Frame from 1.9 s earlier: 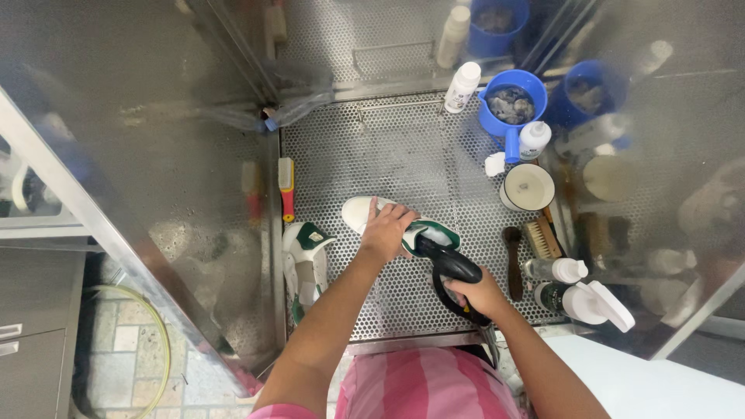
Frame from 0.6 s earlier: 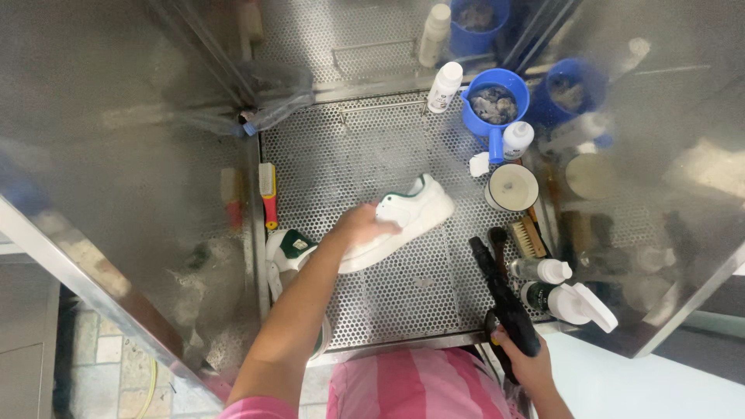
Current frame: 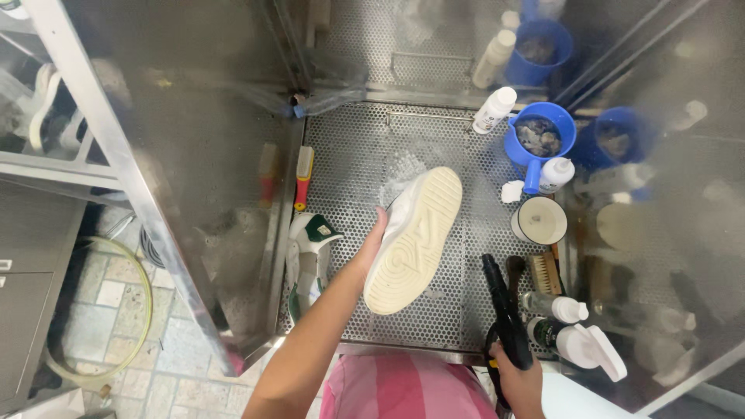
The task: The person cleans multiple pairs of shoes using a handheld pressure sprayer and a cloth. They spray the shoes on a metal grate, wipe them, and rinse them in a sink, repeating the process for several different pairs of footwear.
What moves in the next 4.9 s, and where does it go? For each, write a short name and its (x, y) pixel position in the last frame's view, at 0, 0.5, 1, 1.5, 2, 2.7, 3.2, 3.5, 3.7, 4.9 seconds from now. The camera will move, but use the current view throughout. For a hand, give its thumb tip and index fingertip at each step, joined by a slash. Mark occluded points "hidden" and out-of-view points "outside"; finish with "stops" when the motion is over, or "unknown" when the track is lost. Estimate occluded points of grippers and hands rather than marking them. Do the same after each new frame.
white sneaker with green trim: (412, 240) (405, 227) (399, 223) (403, 256) (357, 251) (268, 370) (86, 333) (14, 259) outside (73, 101)
black pressure spray gun: (508, 320) (511, 307) (509, 305) (505, 298) (469, 257) (399, 235) stops
left hand: (382, 207)/(425, 219) (388, 219)/(397, 218) (394, 230)/(378, 236) (387, 274)/(414, 255) (382, 288)/(335, 279) (230, 369)/(251, 350) (61, 366)/(91, 344) outside/(11, 264) outside (73, 126)/(84, 113)
right hand: (496, 347)/(498, 346) (500, 334)/(502, 333) (499, 332)/(503, 328) (497, 324)/(502, 323) (467, 276)/(488, 264) (361, 296)/(366, 270) (111, 309)/(93, 305) unknown

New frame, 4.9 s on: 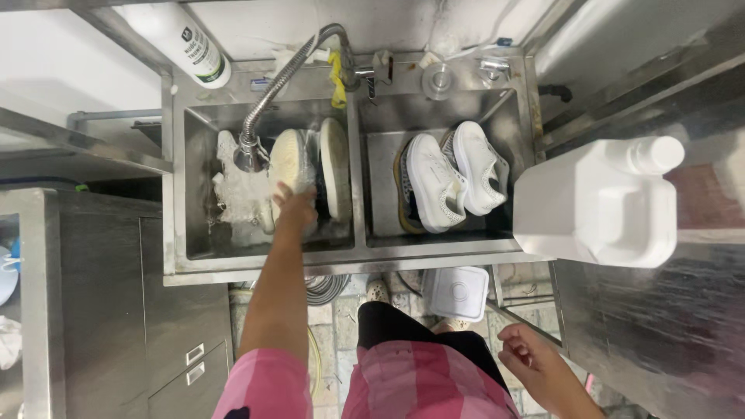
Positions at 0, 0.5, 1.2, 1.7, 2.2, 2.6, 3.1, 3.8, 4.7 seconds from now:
white sneaker with green trim: (291, 175) (306, 178) stops
white sneaker with green trim: outside outside outside outside (737, 357) (734, 311) (671, 273) (731, 268) (715, 238)
left hand: (308, 210)/(311, 189) (404, 262)/(404, 255) outside outside/(742, 406) (714, 378)/(696, 373) (688, 314)/(662, 304) (640, 272)/(603, 288) (695, 270)/(664, 267) (690, 260)/(664, 253)
right hand: (504, 362)/(504, 347) (545, 407)/(543, 399) outside outside outside outside outside outside outside

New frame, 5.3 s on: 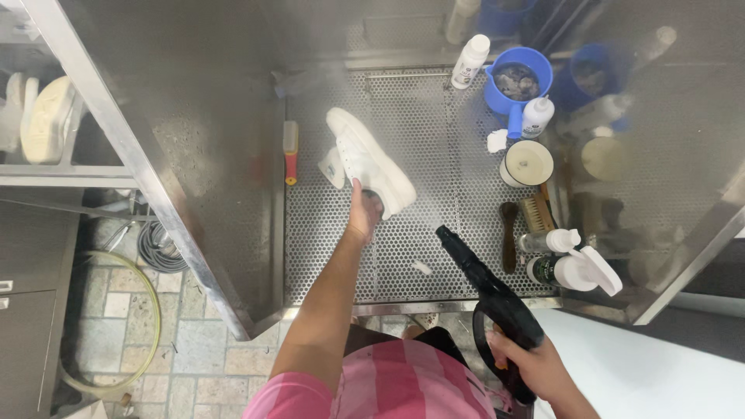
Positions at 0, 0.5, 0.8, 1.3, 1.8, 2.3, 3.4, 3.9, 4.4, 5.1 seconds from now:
white sneaker with green trim: (369, 163) (373, 164) (375, 172) (363, 235) (344, 213) (344, 221) (341, 229) stops
black pressure spray gun: (498, 303) (493, 288) (511, 282) (482, 306) (498, 258) (489, 227) stops
small white cleaning cloth: (497, 141) (497, 141) (497, 141) (497, 141) (497, 141) (497, 141) (393, 190) (349, 209) (347, 208) (343, 208)
left hand: (352, 179)/(372, 187) (356, 184)/(374, 189) (385, 203)/(379, 194) (353, 244)/(349, 226) (347, 233)/(352, 215) (363, 229)/(364, 218) (351, 233)/(355, 227) (346, 227)/(350, 220) stops
right hand: (490, 335)/(493, 339) (488, 320)/(490, 322) (501, 313)/(497, 310) (475, 337)/(476, 332) (494, 276)/(514, 266) (433, 259)/(437, 245) (392, 203)/(400, 185) (353, 225)/(356, 212) (349, 216)/(349, 209) (347, 214)/(348, 210)

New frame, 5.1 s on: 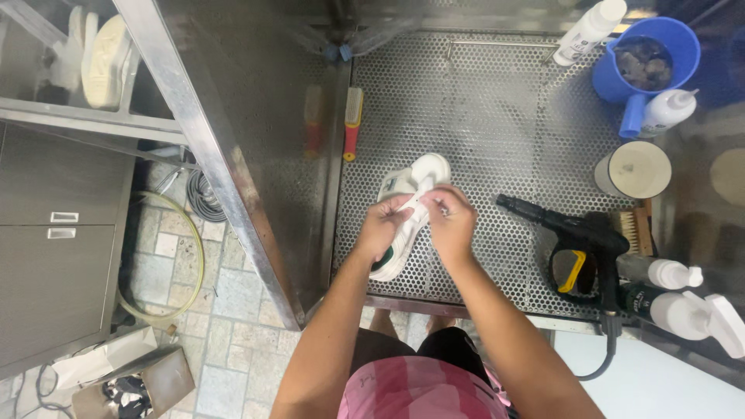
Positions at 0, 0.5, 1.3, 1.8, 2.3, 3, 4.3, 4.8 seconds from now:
white sneaker with green trim: (406, 215) (403, 217) (391, 209) (391, 221) (394, 230) (392, 236) (421, 217) (402, 151)
black pressure spray gun: (581, 239) (581, 239) (581, 239) (581, 239) (581, 239) (581, 239) (581, 239) (600, 229)
small white cleaning cloth: (425, 196) (421, 198) (395, 233) (464, 230) (451, 217) (480, 244) (517, 278) (517, 278)
left hand: (410, 211)/(416, 199) (407, 214)/(413, 197) (376, 205)/(386, 183) (400, 249)/(422, 221) (403, 258)/(417, 240) (392, 280)/(407, 259) (396, 213)/(394, 202) (407, 195)/(376, 170)
right hand: (425, 200)/(428, 197) (420, 204)/(423, 201) (395, 239)/(397, 237) (466, 229)/(476, 212) (441, 213)/(447, 198) (473, 237)/(481, 219) (428, 248)/(414, 237) (579, 254)/(641, 240)

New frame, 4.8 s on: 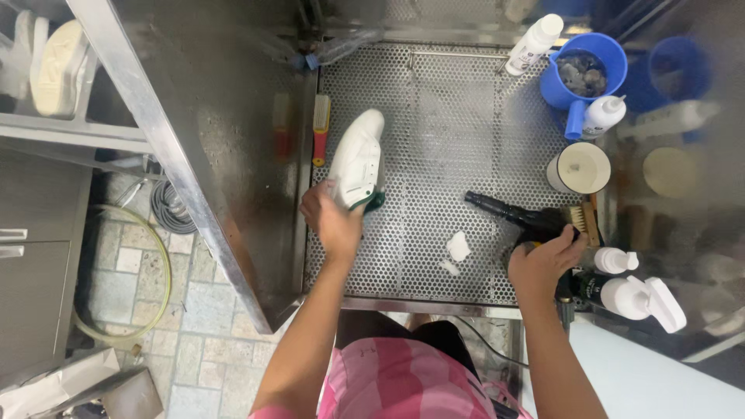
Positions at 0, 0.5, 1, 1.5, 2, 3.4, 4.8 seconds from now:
white sneaker with green trim: (356, 163) (341, 175) (353, 151) (381, 141) (379, 141) (371, 177) (349, 183)
black pressure spray gun: (538, 225) (478, 254) (480, 301) (486, 324) (491, 305) (513, 311) (464, 298)
left hand: (364, 204)/(332, 182) (327, 215)/(314, 197) (348, 182)/(338, 171) (371, 156)/(365, 144) (364, 158)/(361, 147) (411, 210)/(415, 180) (373, 217)/(377, 191)
right hand: (524, 249)/(571, 231) (485, 278)/(516, 247) (485, 329)/(472, 322) (489, 361)/(475, 362) (493, 338)/(481, 335) (500, 344)/(496, 333) (460, 331)/(458, 325)

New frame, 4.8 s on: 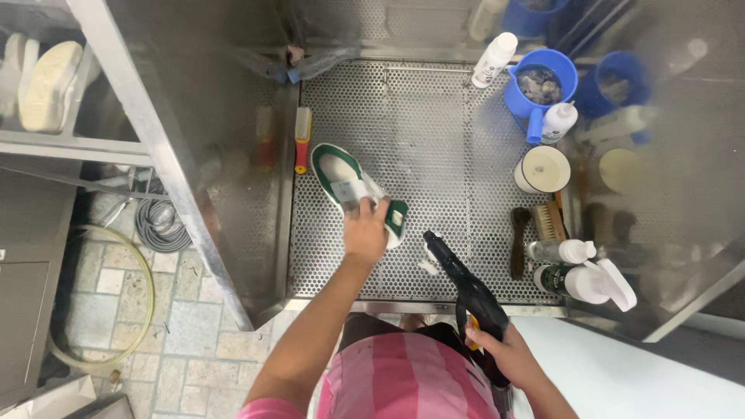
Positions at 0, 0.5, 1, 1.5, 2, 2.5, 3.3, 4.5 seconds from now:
black pressure spray gun: (474, 298) (474, 307) (470, 315) (468, 316) (468, 315) (471, 314) (471, 315) (471, 308)
left hand: (382, 226)/(384, 201) (348, 175)/(363, 174) (331, 169)/(358, 167) (329, 170)/(358, 170) (327, 171)/(357, 172) (324, 170)/(355, 172) (345, 187)/(351, 187) (304, 177)/(353, 169)
right hand: (472, 332)/(469, 326) (472, 342)/(471, 337) (469, 352)/(469, 345) (468, 356)/(468, 343) (466, 360)/(466, 345) (468, 358)/(468, 343) (469, 358)/(468, 341) (469, 352)/(468, 341)

